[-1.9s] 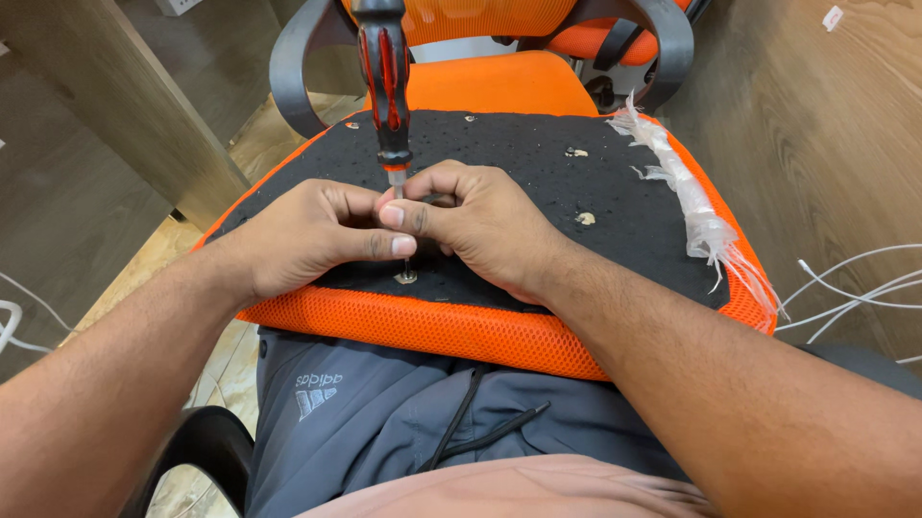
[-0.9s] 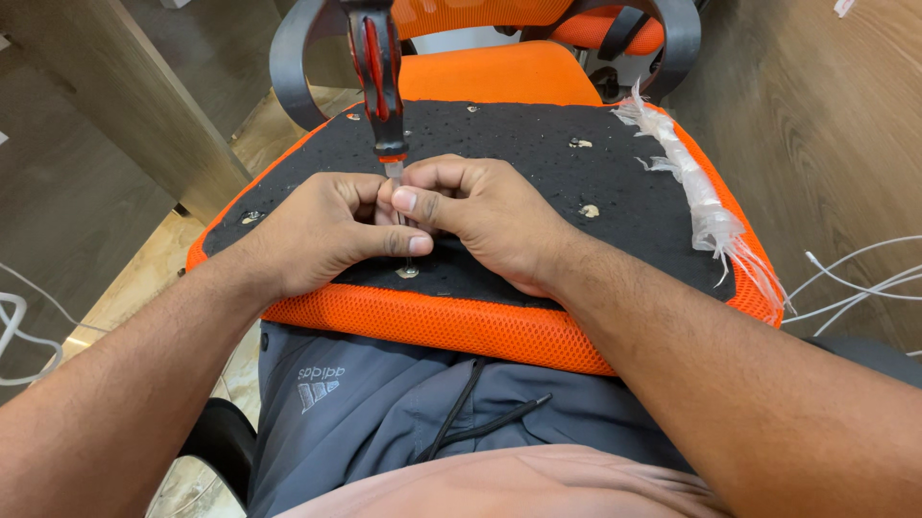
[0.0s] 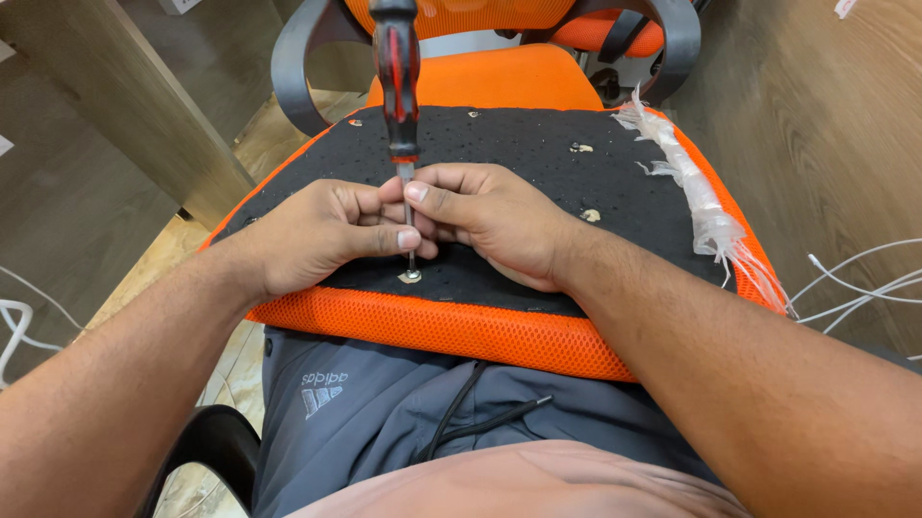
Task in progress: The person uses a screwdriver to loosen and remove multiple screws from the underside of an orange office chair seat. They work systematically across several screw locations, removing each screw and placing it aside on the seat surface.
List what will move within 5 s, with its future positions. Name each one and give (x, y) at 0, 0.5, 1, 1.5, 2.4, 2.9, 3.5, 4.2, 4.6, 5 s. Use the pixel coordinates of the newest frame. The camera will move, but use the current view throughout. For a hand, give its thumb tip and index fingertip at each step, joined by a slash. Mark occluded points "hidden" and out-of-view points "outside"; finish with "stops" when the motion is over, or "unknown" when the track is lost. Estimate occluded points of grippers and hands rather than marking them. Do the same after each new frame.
red and black screwdriver: (403, 138) (409, 133) (405, 136) (411, 135) (422, 133) (418, 133) (436, 133) (506, 115) stops
left hand: (410, 236)/(427, 230) (410, 235)/(431, 228) (410, 232)/(431, 228) (413, 233)/(436, 210) (431, 245)/(431, 235) (424, 247)/(442, 222) (416, 251)/(432, 243) (435, 276)/(399, 274) (433, 265)/(408, 269) (439, 259)/(389, 267)
right hand: (414, 185)/(387, 197) (415, 183)/(384, 195) (414, 185)/(382, 203) (415, 185)/(382, 195) (406, 184)/(373, 202) (409, 186)/(378, 201) (412, 192)/(383, 202) (461, 152)/(441, 177) (457, 160)/(440, 186) (458, 161)/(442, 186)

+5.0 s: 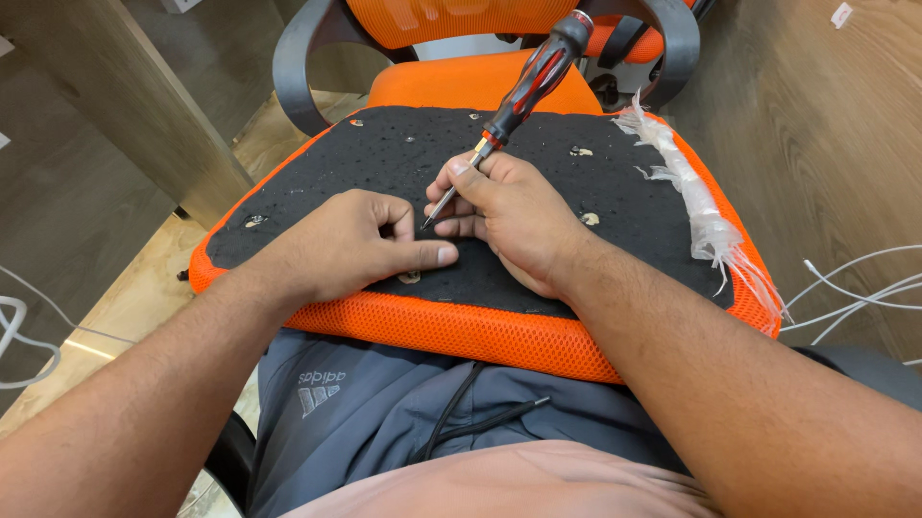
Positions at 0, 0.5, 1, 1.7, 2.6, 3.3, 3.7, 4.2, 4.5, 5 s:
red and black screwdriver: (503, 122) (450, 132) (430, 131) (456, 111) (537, 124) (532, 126) (527, 99) (457, 119) (439, 115) (414, 120)
orange chair seat with black underside: (484, 220) (484, 220) (484, 220) (476, 213) (453, 216) (449, 208) (443, 204) (443, 210) (452, 213) (456, 210)
left hand: (437, 260)/(387, 267) (415, 262)/(417, 259) (422, 264)/(412, 266) (430, 265)/(397, 266) (431, 200)/(408, 211) (432, 200)/(408, 214) (434, 244)/(421, 234) (424, 263)/(402, 258) (416, 250)/(403, 250) (400, 257)/(392, 258)
right hand: (457, 162)/(441, 187) (420, 187)/(415, 225) (404, 199)/(386, 203) (432, 168)/(431, 184) (530, 174)/(524, 183) (528, 169)/(522, 184) (503, 157)/(503, 165) (428, 187)/(428, 187) (412, 178)/(411, 186) (391, 189)/(394, 198)

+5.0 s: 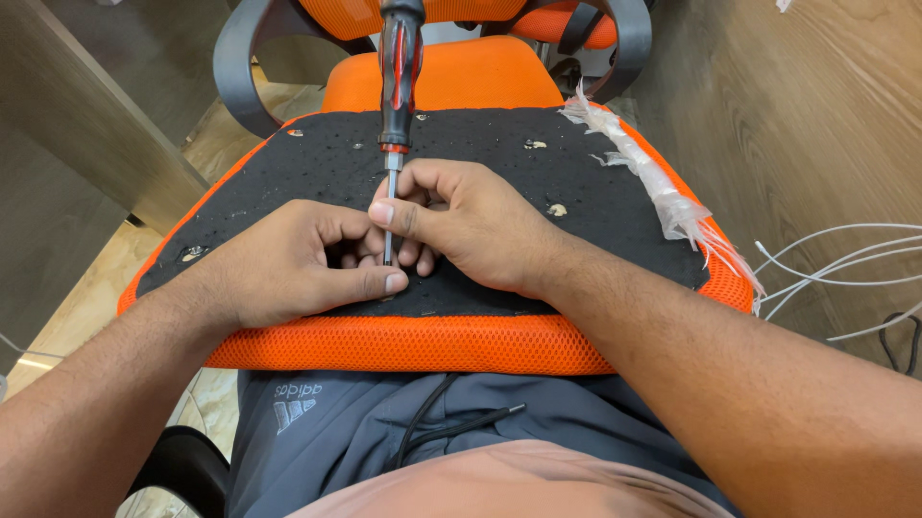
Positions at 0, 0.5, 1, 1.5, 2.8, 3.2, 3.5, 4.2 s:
red and black screwdriver: (395, 129) (385, 135) (365, 132) (371, 136) (370, 135) stops
left hand: (396, 283)/(383, 284) (394, 278)/(383, 283) (376, 257)/(394, 246) (378, 253)/(404, 249) (376, 249)/(404, 247) (381, 254)/(404, 258) (388, 257)/(405, 247) (398, 256)/(390, 250)
right hand: (380, 209)/(380, 219) (371, 213)/(369, 219) (368, 212)/(339, 191) (378, 210)/(352, 205) (374, 210)/(345, 200) stops

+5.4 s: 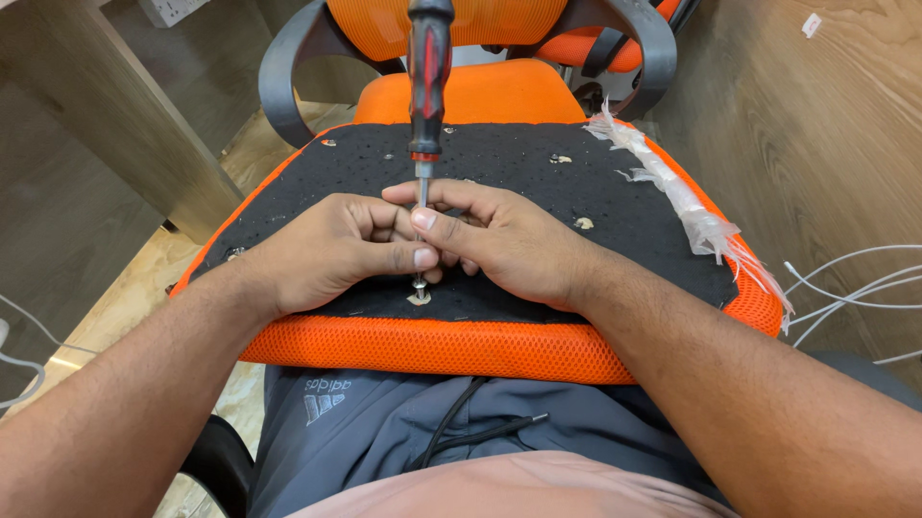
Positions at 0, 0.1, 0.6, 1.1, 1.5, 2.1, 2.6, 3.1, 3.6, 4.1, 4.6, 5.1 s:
red and black screwdriver: (425, 140) (424, 140) (422, 137) (429, 138) (436, 137) (433, 138) (431, 134) (423, 133) (395, 136) (400, 122) (457, 191) (460, 195)
left hand: (430, 254)/(444, 246) (435, 258)/(437, 253) (434, 261)/(435, 255) (434, 267)/(438, 257) (438, 268)/(411, 273) (431, 257)/(449, 257) (431, 252)/(446, 249) (431, 255)/(442, 247) (429, 249)/(443, 241) (374, 188)/(390, 217) (402, 202)/(398, 228) (406, 208)/(400, 229)
right hand: (420, 218)/(389, 202) (419, 216)/(388, 196) (417, 221)/(387, 197) (419, 219)/(389, 197) (421, 216)/(390, 202) (418, 217)/(388, 203) (418, 218)/(387, 202) (416, 218)/(388, 193) (419, 220)/(389, 191) (396, 305)/(414, 285) (411, 301)/(406, 286) (411, 299)/(416, 286)

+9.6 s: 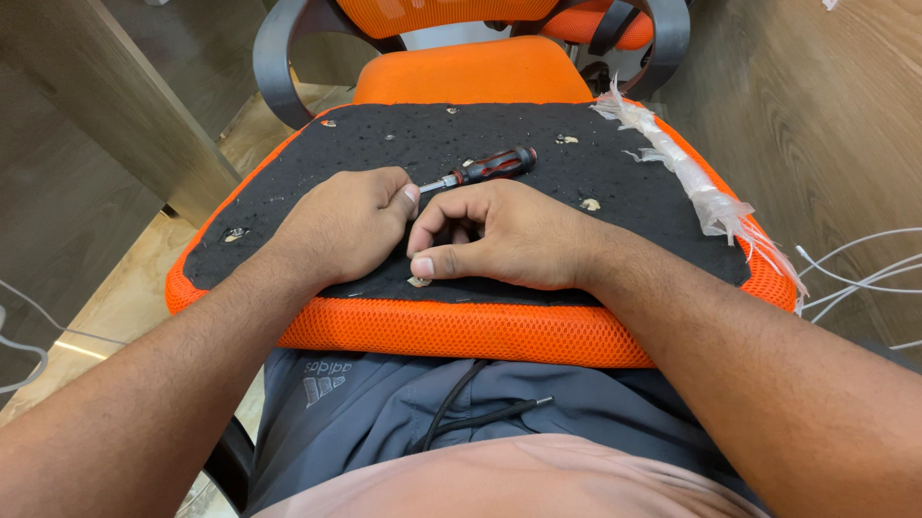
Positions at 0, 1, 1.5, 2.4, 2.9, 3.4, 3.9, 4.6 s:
red and black screwdriver: (465, 176) (466, 175) (466, 175) (466, 175) (468, 165) (466, 138) (540, 155) (559, 141)
silver screw: (418, 265) (420, 264) (420, 263) (421, 261) (441, 208) (541, 173) hidden hidden
orange chair seat with black underside: (475, 214) (475, 214) (475, 214) (475, 214) (475, 214) (475, 214) (482, 213) (455, 210)
left hand: (410, 193)/(406, 210) (412, 192)/(407, 210) (412, 192)/(406, 209) (411, 193)/(405, 212) (412, 194)/(406, 212) (407, 168)/(406, 199) (396, 177)/(369, 179) (295, 187)/(260, 174)
right hand: (419, 269)/(415, 262) (417, 269)/(407, 261) (423, 267)/(410, 256) (414, 280)/(411, 267) (433, 220)/(421, 220) (535, 116)/(520, 152) (549, 102)/(546, 142) (559, 73)/(557, 109)

